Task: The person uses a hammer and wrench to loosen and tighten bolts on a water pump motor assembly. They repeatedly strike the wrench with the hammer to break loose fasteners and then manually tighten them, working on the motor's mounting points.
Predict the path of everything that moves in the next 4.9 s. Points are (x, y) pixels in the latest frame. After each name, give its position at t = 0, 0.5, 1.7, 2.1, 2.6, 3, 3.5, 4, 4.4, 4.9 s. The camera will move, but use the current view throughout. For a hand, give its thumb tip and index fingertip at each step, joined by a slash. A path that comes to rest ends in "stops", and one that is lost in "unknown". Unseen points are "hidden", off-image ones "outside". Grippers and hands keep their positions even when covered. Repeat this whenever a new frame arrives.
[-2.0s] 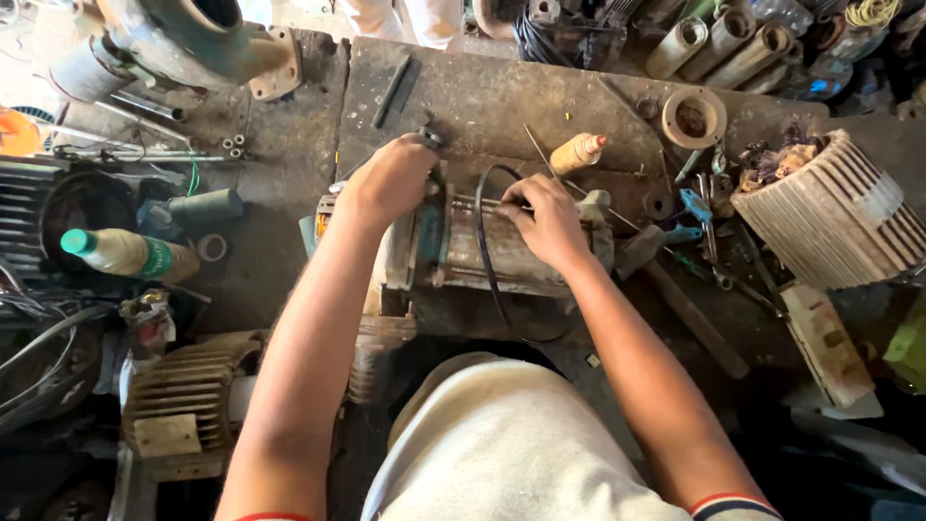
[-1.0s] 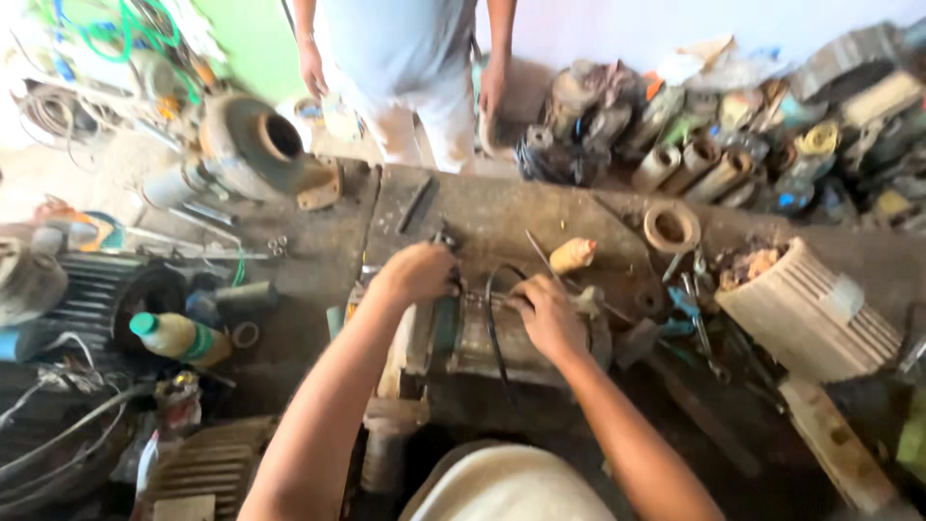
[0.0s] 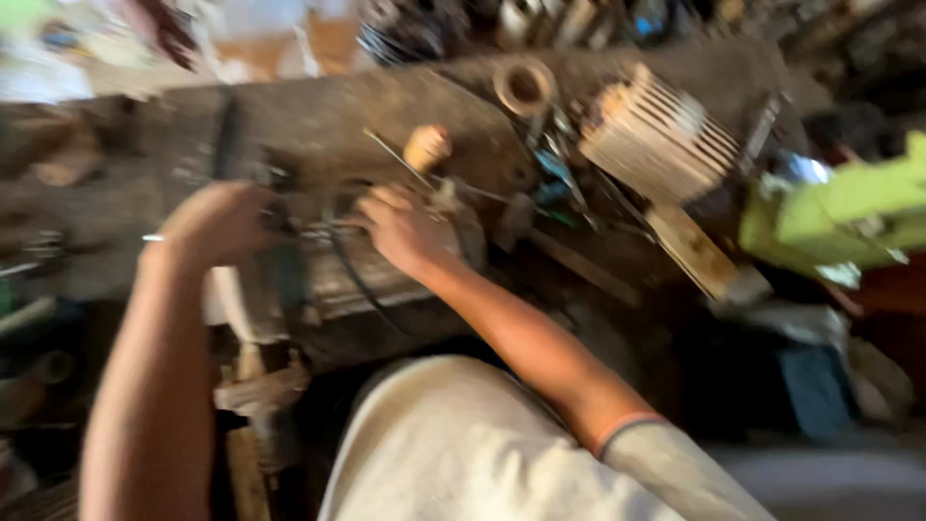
water pump motor assembly: (333, 268) (343, 259) (313, 283) (313, 283) (302, 274) (295, 286) (292, 294) (309, 278) (311, 283) (314, 286)
long dark offset ring spanner: hidden hidden (346, 359) (434, 286) (414, 296) (406, 304) (146, 325) (213, 215) (204, 224) (238, 292)
small silver open-end wrench: (567, 177) (567, 177) (553, 200) (500, 218) (416, 247) (430, 248) (437, 234) (433, 232) stops
left hand: (286, 242)/(273, 218) (279, 237)/(269, 209) (294, 330)/(292, 311) (437, 271)/(437, 246) (406, 327)/(401, 311) (384, 326)/(381, 280) (204, 293)/(187, 290) (245, 233)/(224, 235) (230, 222)/(216, 230) (246, 265)/(237, 274)
right hand: (362, 223)/(364, 211) (359, 220)/(361, 211) (566, 225)/(568, 206) (446, 309)/(424, 295) (429, 265)/(429, 295) (420, 255)/(410, 278) (410, 259)/(398, 271) (410, 261)/(408, 260) (409, 260)/(406, 257) (408, 262)/(407, 264)

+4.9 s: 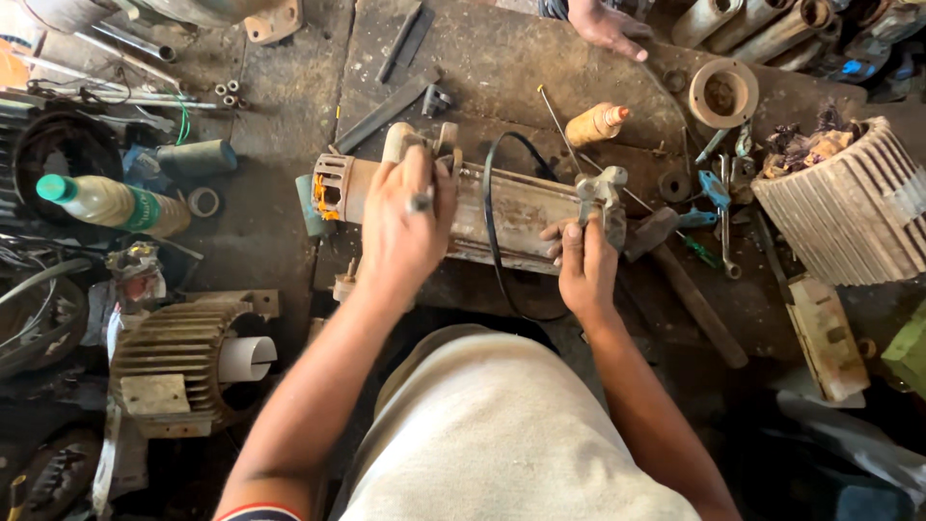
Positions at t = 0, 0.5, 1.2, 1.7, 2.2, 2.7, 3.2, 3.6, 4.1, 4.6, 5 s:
long dark offset ring spanner: (424, 191) (403, 175) (401, 154) (403, 165) (398, 158) (400, 147) (387, 138) (393, 153) (397, 137) stops
small silver open-end wrench: (584, 205) (694, 227) (663, 202) (660, 167) (644, 220) (629, 175) (645, 219) (641, 194) (672, 158) (645, 204) (655, 184)
left hand: (441, 168)/(430, 173) (428, 153)/(426, 153) (430, 143)/(429, 146) (436, 143)/(435, 136) (429, 140)/(426, 139) (430, 133)/(427, 134) (422, 132)/(418, 141) (427, 133)/(426, 141) (432, 130)/(428, 137) (431, 130)/(426, 134) (438, 137)/(431, 144)
right hand: (570, 223)/(562, 225) (695, 229)/(710, 220) (668, 188)/(685, 164) (696, 115)/(683, 134) (635, 231)/(653, 229) (658, 111)/(644, 128) (636, 238)/(651, 239) (654, 175)/(659, 182) (712, 96)/(695, 107) (665, 191)/(668, 193) (685, 135)/(696, 110)

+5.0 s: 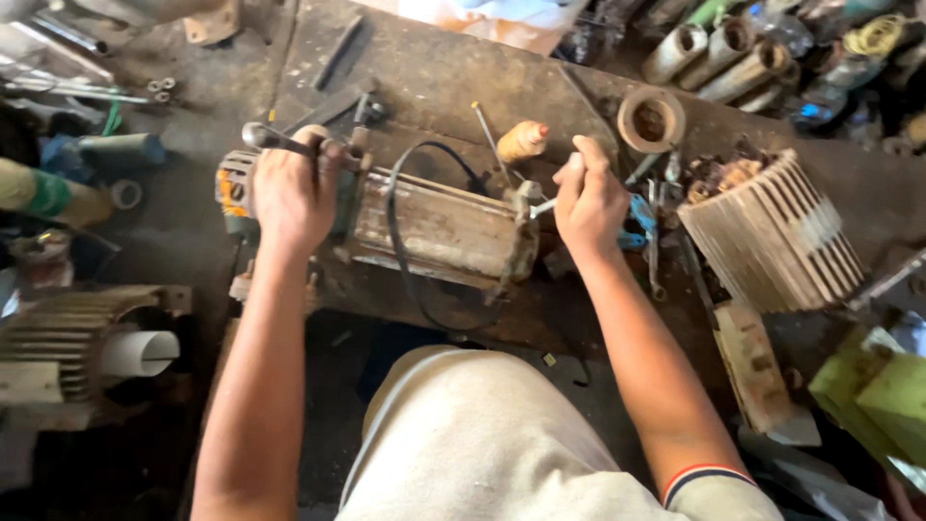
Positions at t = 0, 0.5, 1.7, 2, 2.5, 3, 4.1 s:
water pump motor assembly: (379, 217) (382, 225) (377, 219) (376, 214) (369, 241) (353, 222) (363, 218)
long dark offset ring spanner: (292, 145) (301, 162) (303, 182) (303, 152) (300, 183) (293, 167) (309, 112)
small silver open-end wrench: (547, 205) (547, 193) (545, 198) (544, 180) (571, 227) (536, 226) (534, 214)
left hand: (334, 147)/(330, 154) (338, 157)/(334, 150) (336, 148)/(337, 154) (332, 138)/(330, 151) (325, 168)/(329, 176) (316, 151)/(319, 153) (338, 128)/(331, 139)
right hand: (574, 161)/(580, 138) (570, 126)/(551, 132) (569, 129)/(551, 132) (562, 125)/(545, 133) (609, 199)/(608, 182) (553, 225)/(559, 209) (532, 184)/(553, 172)

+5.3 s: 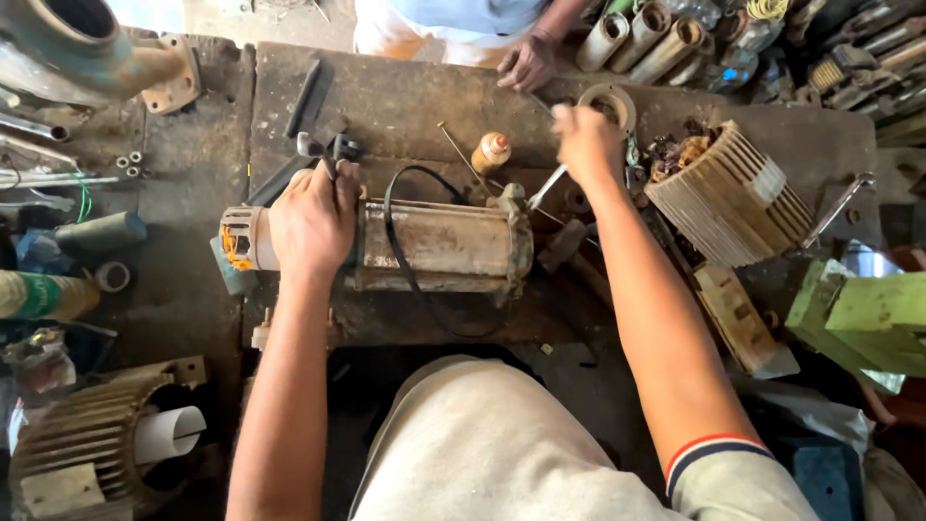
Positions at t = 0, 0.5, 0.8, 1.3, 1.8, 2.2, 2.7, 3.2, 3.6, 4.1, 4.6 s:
water pump motor assembly: (379, 243) (381, 245) (377, 251) (378, 251) (385, 254) (387, 260) (381, 248) (377, 248) (378, 245) (383, 261) (383, 261)
long dark offset ring spanner: (324, 159) (326, 161) (326, 151) (329, 157) (342, 144) (353, 166) (335, 147) (324, 153) (331, 153) (331, 101) (326, 140)
small silver open-end wrench: (551, 181) (535, 214) (532, 213) (533, 213) (527, 217) (533, 216) (529, 197) (533, 214) (525, 217) (516, 220) (514, 219)
left hand: (349, 169)/(341, 187) (345, 167)/(340, 180) (345, 166)/(336, 180) (345, 170)/(336, 173) (351, 171)/(339, 179) (354, 181)/(345, 185) (353, 165)/(340, 179) (345, 170)/(338, 176) (344, 166)/(337, 173) (347, 116)/(339, 104) (315, 20)/(332, 60)
right hand: (556, 105)/(555, 131) (543, 184)/(552, 180) (539, 167)/(543, 176) (527, 187)/(539, 192) (502, 191)/(533, 192) (501, 179)/(524, 184) (496, 156)/(520, 152) (536, 210)/(555, 216) (528, 209)/(537, 216) (508, 181)/(529, 188) (501, 179)/(527, 187)

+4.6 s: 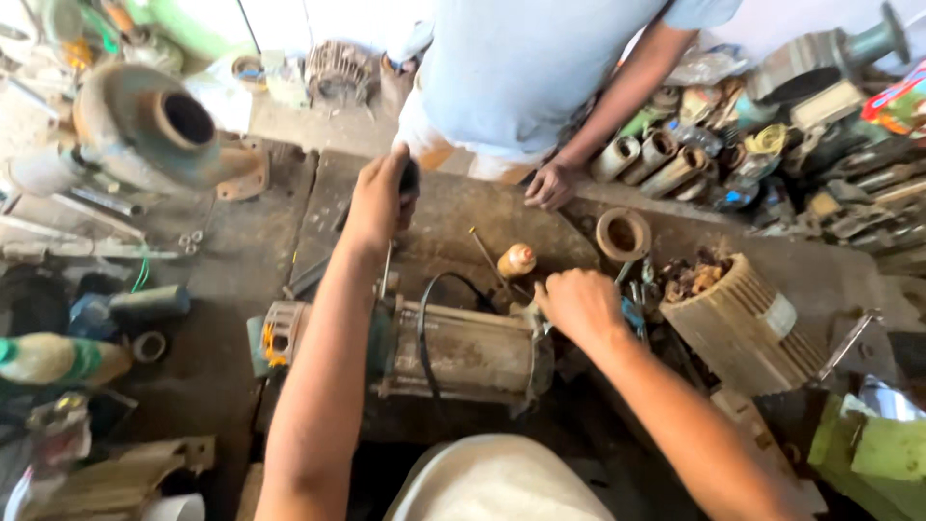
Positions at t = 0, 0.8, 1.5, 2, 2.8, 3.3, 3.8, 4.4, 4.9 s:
long dark offset ring spanner: (391, 246) (396, 271) (402, 287) hidden hidden (396, 278) (409, 299) (383, 264) hidden
small silver open-end wrench: (547, 327) (558, 322) (567, 331) (564, 334) (562, 332) (580, 327) (571, 333) (582, 332) (557, 333)
left hand: (400, 153)/(408, 183) (411, 169)/(414, 188) (425, 174)/(430, 193) (413, 163)/(424, 187) (409, 172)/(418, 195) (395, 154)/(410, 179) (383, 223)/(393, 248) (384, 145)/(390, 170) (389, 175)/(391, 137)
right hand: (537, 289)/(560, 299) (530, 261)/(548, 267) (546, 263)/(554, 251) (544, 266)/(555, 264) (543, 260)/(551, 251) (591, 262)/(573, 264) (574, 340)/(579, 332) (586, 344)/(584, 328) (564, 333)/(564, 319)

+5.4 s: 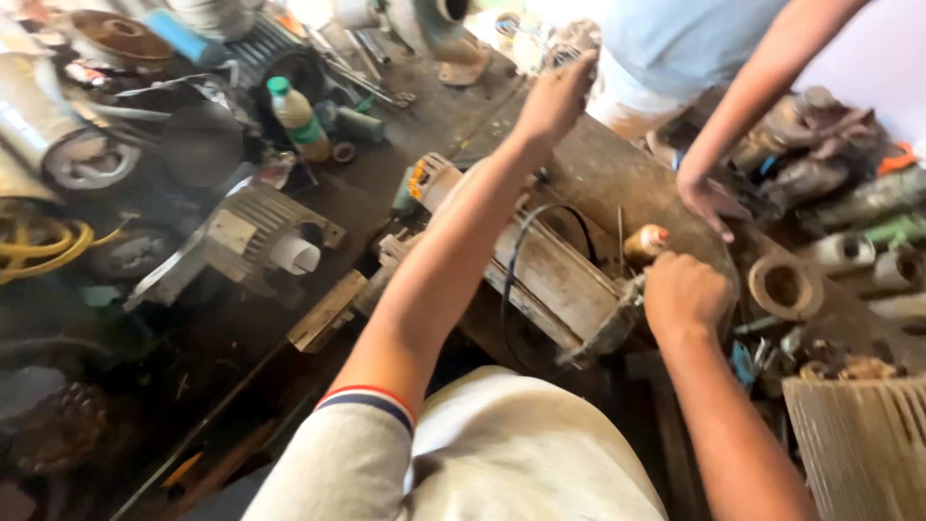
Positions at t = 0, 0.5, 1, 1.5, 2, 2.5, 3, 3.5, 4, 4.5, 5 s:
long dark offset ring spanner: hidden hidden hidden hidden hidden hidden hidden hidden (504, 126) (493, 171) (501, 186)
small silver open-end wrench: (637, 298) (639, 299) (639, 298) (637, 291) (632, 284) (634, 270) (645, 251) (654, 254) (710, 270) (663, 270) (644, 286)
left hand: (585, 58)/(590, 88) (584, 52)/(584, 85) (577, 49)/(577, 84) (569, 54)/(569, 90) (557, 50)/(561, 86) (554, 46)/(554, 81) (541, 45)/(535, 87) (528, 49)/(534, 84) (502, 98)/(511, 128) (482, 159)/(473, 172) (486, 169)/(483, 177)
right hand: (647, 267)/(671, 275) (646, 256)/(667, 270) (647, 271)/(672, 280) (643, 264)/(665, 278) (638, 272)/(662, 283) (640, 228)/(653, 211) (640, 210)/(647, 180) (686, 190)/(686, 194) (708, 279)/(721, 279) (667, 275)/(669, 269) (647, 290)/(654, 279)

